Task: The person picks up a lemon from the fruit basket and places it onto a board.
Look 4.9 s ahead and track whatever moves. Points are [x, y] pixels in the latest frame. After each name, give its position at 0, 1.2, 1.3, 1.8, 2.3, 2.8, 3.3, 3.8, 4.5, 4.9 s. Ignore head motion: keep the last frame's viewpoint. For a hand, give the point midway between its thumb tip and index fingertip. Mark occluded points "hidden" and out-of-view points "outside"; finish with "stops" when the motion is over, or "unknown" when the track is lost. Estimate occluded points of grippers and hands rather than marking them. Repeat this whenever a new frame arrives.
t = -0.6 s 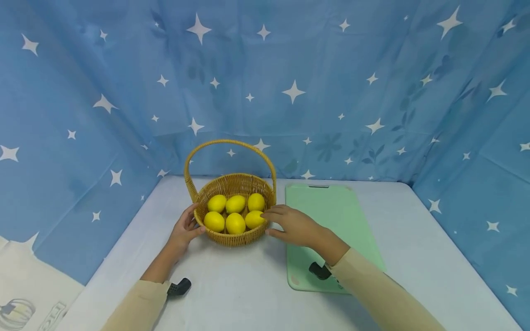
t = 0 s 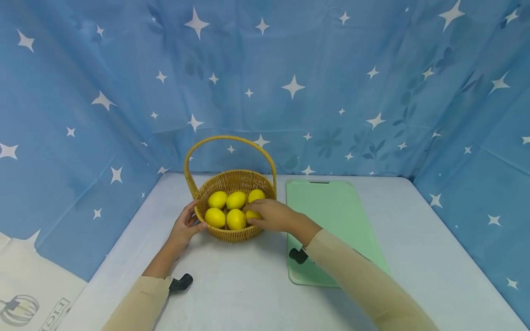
yellow lemon: [254, 216] [252, 214] [252, 214] [251, 215] [251, 209] [255, 204] [262, 203] [274, 205] [293, 203] [297, 201]
right hand: [249, 217] [254, 211] [254, 211] [253, 211] [255, 207] [258, 205] [266, 205] [277, 206] [296, 204] [301, 202]

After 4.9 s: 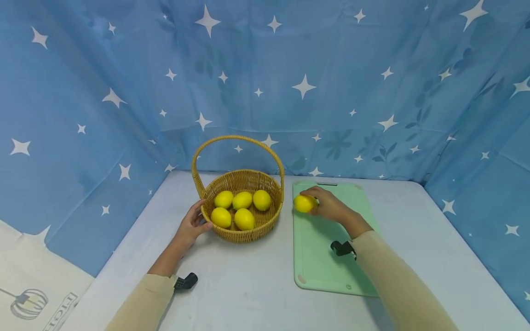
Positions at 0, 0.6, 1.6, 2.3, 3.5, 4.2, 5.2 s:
yellow lemon: [305, 203] [308, 195] stops
right hand: [309, 204] [313, 196] [311, 195] [311, 192] [290, 202] [263, 210] [241, 215]

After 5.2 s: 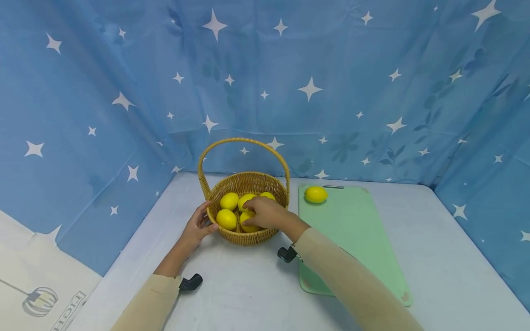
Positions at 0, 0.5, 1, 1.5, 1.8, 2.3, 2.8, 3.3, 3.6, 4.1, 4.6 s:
yellow lemon: [248, 221] [246, 221] [245, 220] [248, 219] [249, 218] [252, 216] [257, 210] [265, 207] [273, 208] [288, 211] [303, 213]
right hand: [246, 217] [247, 221] [249, 222] [252, 220] [253, 219] [256, 217] [260, 211] [268, 209] [276, 210] [291, 212] [306, 214]

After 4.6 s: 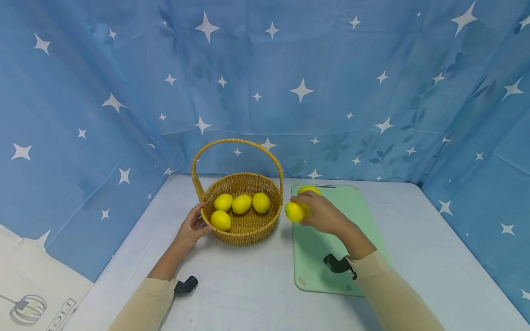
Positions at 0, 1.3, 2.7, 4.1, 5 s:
yellow lemon: [296, 211] [333, 213] [341, 196] stops
right hand: [300, 213] [337, 214] [345, 197] stops

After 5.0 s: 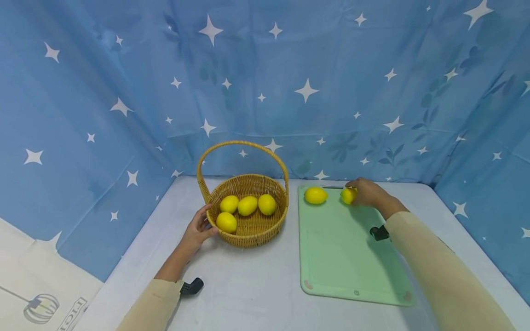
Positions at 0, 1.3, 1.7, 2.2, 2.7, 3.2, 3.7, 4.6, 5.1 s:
right hand: [353, 197] [347, 204] [329, 208] [304, 215] [285, 220] [271, 220] [257, 220] [233, 220] [225, 223]

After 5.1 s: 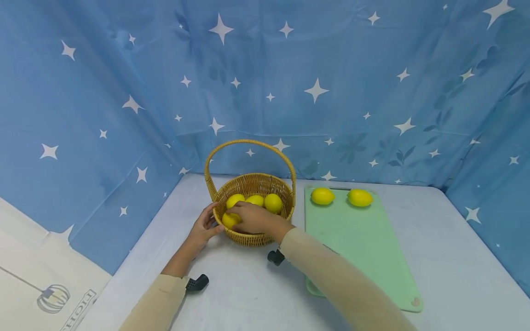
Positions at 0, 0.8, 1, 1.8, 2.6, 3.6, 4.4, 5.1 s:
yellow lemon: [232, 220] [236, 222] [238, 223] [243, 220] [254, 218] [285, 219] [309, 222] [321, 222]
right hand: [231, 222] [237, 222] [238, 221] [245, 219] [255, 219] [287, 221] [311, 224] [324, 225]

